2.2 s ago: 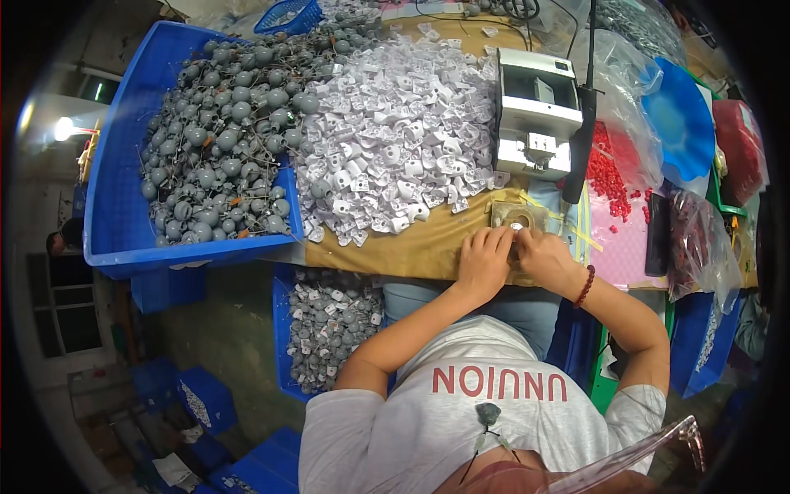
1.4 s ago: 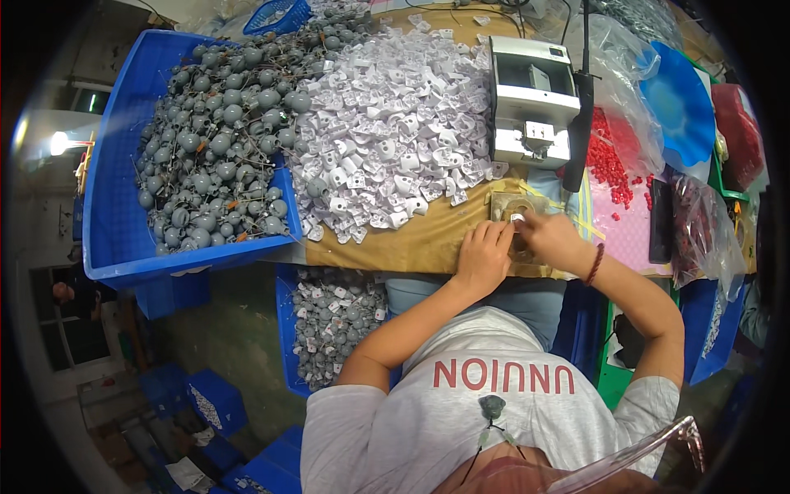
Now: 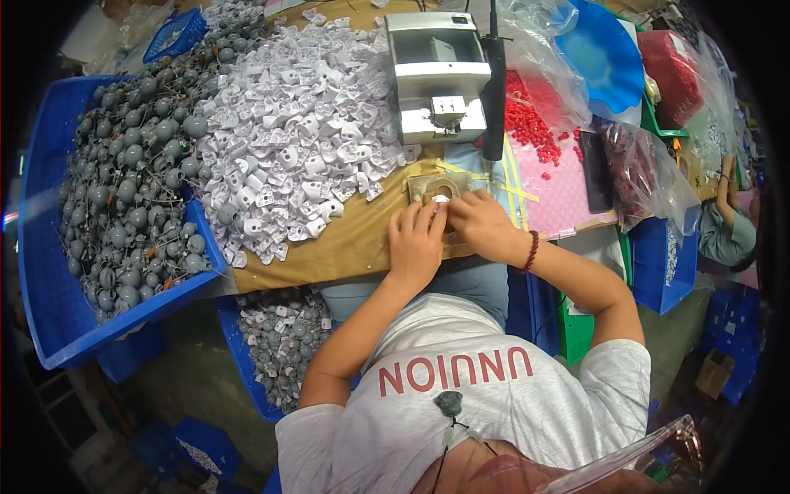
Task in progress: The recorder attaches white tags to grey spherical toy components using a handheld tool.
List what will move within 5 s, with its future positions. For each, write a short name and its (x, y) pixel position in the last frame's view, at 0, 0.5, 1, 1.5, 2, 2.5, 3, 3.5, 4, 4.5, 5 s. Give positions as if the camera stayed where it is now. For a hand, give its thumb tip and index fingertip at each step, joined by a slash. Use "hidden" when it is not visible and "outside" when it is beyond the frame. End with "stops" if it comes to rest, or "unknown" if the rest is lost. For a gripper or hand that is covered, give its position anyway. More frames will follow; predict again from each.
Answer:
black electric screwdriver: (494, 96) (494, 96) (494, 96) (494, 96) (530, 86) (465, 35) (479, 131) (487, 171) (493, 188) (492, 142) (493, 96)
grey ball component with cord: (459, 216) (489, 203) (446, 199) (443, 196) (442, 196) (443, 196) hidden hidden hidden (445, 191) (448, 205)
left hand: (435, 232)/(440, 206) (429, 232)/(442, 208) (430, 231)/(440, 212) (440, 213)/(440, 191) (440, 214)/(440, 192) (441, 214)/(439, 193) (439, 214)/(437, 191) (439, 215)/(436, 198) (445, 214)/(441, 200) (443, 209)/(437, 186) (443, 217)/(440, 198)
right hand: (460, 225)/(452, 215) (486, 208)/(485, 193) (452, 206)/(448, 194) (449, 198)/(455, 168) (493, 98)/(516, 77) (426, 56)/(442, 42) (437, 160)/(448, 118) (443, 191)/(453, 160) (444, 209)/(443, 201) (468, 154)/(473, 147) (462, 182)/(461, 168)

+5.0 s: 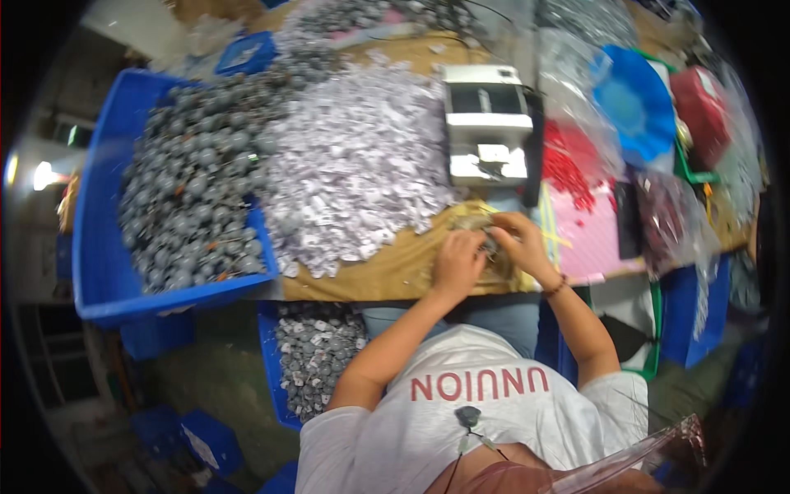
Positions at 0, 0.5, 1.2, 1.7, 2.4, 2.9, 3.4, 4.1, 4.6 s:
white plastic tag: hidden hidden hidden (426, 227) (489, 249) (478, 243) stops
left hand: (483, 255)/(481, 238) (481, 254)/(479, 236) (396, 288)/(394, 274) (430, 241)/(430, 233) (481, 255)/(486, 243) (480, 255)/(480, 229) (310, 234)/(302, 223) (286, 212)/(278, 215) (325, 197)/(328, 192)
right hand: (502, 225)/(503, 212) (489, 207)/(491, 207) (532, 241)/(527, 236) (579, 233)/(576, 226) (566, 192)/(570, 189) (486, 255)/(485, 248) (491, 251)/(491, 242) (510, 242)/(508, 237) (510, 238)/(506, 227)

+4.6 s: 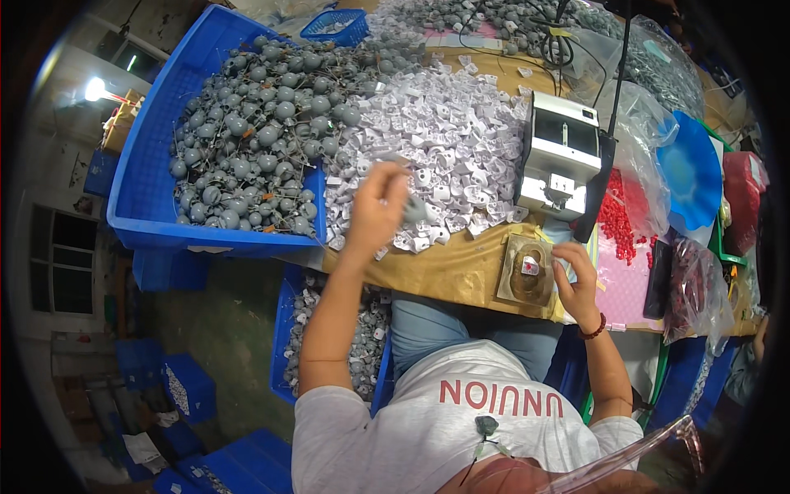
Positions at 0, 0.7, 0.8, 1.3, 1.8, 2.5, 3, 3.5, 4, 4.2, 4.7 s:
black electric screwdriver: (596, 186) (596, 186) (596, 186) (596, 186) (596, 186) (596, 186) (596, 186) (596, 186) (605, 185) (653, 195) (583, 131)
grey ball component with cord: (413, 210) (498, 321) (495, 312) (505, 299) (534, 285) (569, 266) (547, 258) (535, 258) stops
left hand: (404, 181)/(407, 177) (516, 291)/(521, 291) (512, 290)/(517, 287) (512, 303)/(514, 289) (510, 288)/(523, 267) (512, 287)/(526, 269) (514, 285)/(526, 270) (524, 276)/(531, 255) stops
right hand: (556, 267)/(556, 255) (528, 298)/(524, 282) (531, 292)/(527, 280) (532, 283)/(528, 270) (536, 289)/(529, 269) (562, 272)/(568, 262) (548, 266)/(546, 254) (530, 265)/(542, 252) (589, 191)/(608, 181) (603, 183)/(632, 163) (551, 151)/(566, 133)

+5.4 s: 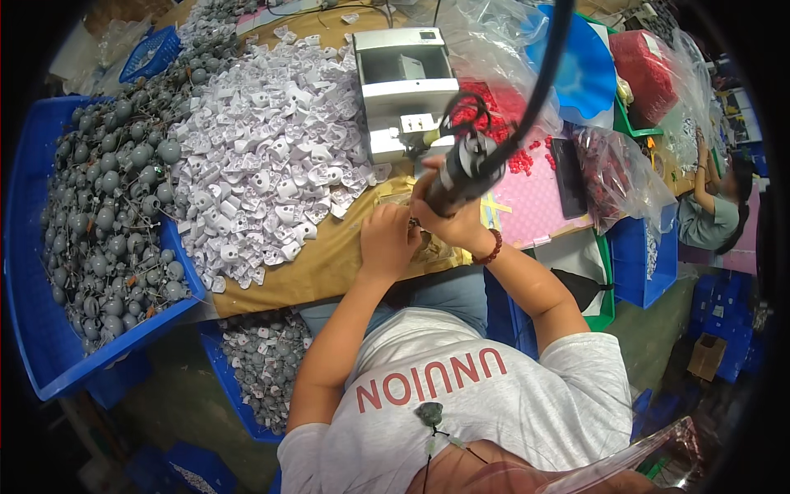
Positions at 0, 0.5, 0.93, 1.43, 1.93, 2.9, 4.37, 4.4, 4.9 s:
black electric screwdriver: (459, 177) (458, 201) (484, 121) (464, 114) stops
white plastic tag: hidden hidden hidden hidden hidden (351, 233) (418, 224) stops
grey ball component with cord: hidden hidden hidden hidden hidden hidden (125, 141) (113, 145) (346, 201)
left hand: (414, 232)/(408, 217) (418, 237)/(409, 218) (415, 229)/(406, 208) (415, 234)/(409, 216) (398, 248)/(398, 230) (351, 240)/(350, 228) (139, 141)/(121, 129) (131, 139)/(112, 126) (356, 233)/(354, 174)
right hand: (411, 207)/(419, 165) (404, 226)/(412, 202) (463, 130)/(474, 117) (419, 199)/(418, 198) (413, 193)/(409, 198) (521, 174)/(525, 174) (456, 206)/(454, 195) (455, 204)/(452, 193) (392, 228)/(379, 178)

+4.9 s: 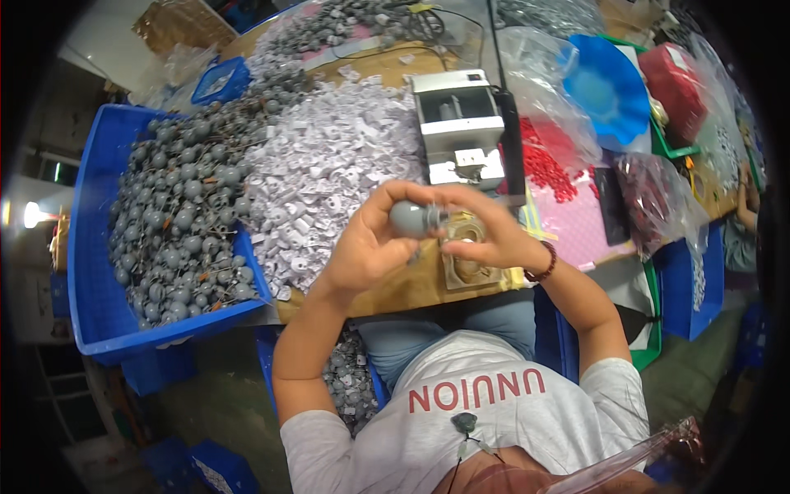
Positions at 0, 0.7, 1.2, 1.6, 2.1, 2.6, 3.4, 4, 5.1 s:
black electric screwdriver: (511, 142) (511, 142) (511, 142) (511, 142) (511, 142) (511, 142) (511, 142) (550, 133) (506, 188)
grey ball component with cord: (411, 219) (455, 284) (448, 268) (516, 236) (499, 222) (470, 239) (472, 237) (469, 237) hidden
left hand: (418, 242)/(418, 196) (456, 287)/(458, 272) (453, 282)/(459, 264) (459, 275)/(470, 251) (459, 272)/(470, 251) (462, 268)/(466, 256) (469, 257)/(470, 237) stops
right hand: (448, 245)/(438, 202) (482, 259)/(470, 249) (483, 271)/(472, 256) (519, 247)/(508, 226) (497, 233)/(494, 219) (475, 247)/(467, 227) (474, 247)/(470, 217) (512, 151)/(536, 127) (467, 218)/(480, 172)

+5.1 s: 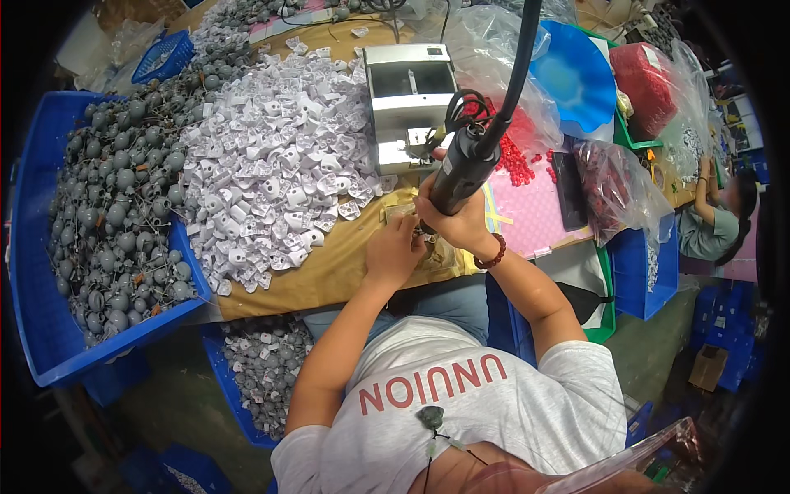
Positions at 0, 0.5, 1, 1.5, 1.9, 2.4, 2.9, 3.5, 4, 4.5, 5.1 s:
black electric screwdriver: (462, 170) (473, 204) (462, 178) (468, 127) stops
grey ball component with cord: hidden hidden hidden (423, 228) (422, 228) (425, 225) (329, 339) hidden hidden hidden hidden
white plastic tag: hidden hidden hidden hidden hidden hidden hidden (299, 220) (356, 262) (418, 233) (422, 231)
left hand: (418, 240)/(413, 222) (420, 242)/(414, 225) (418, 240)/(410, 220) (418, 244)/(416, 225) (418, 243)/(416, 223) (419, 242)/(418, 222) (337, 324)/(339, 305) (310, 229)/(304, 214) (360, 271)/(360, 252) (423, 248)/(421, 223) (181, 166)/(178, 160)
right hand: (418, 203)/(433, 152) (421, 225)/(429, 202) (422, 207)/(429, 188) (456, 197)/(457, 180) (429, 221)/(432, 214) (431, 188)/(429, 190) (440, 202)/(428, 205) (517, 209)/(516, 205) (512, 185)/(513, 184) (460, 221)/(459, 213) (430, 244)/(426, 235)

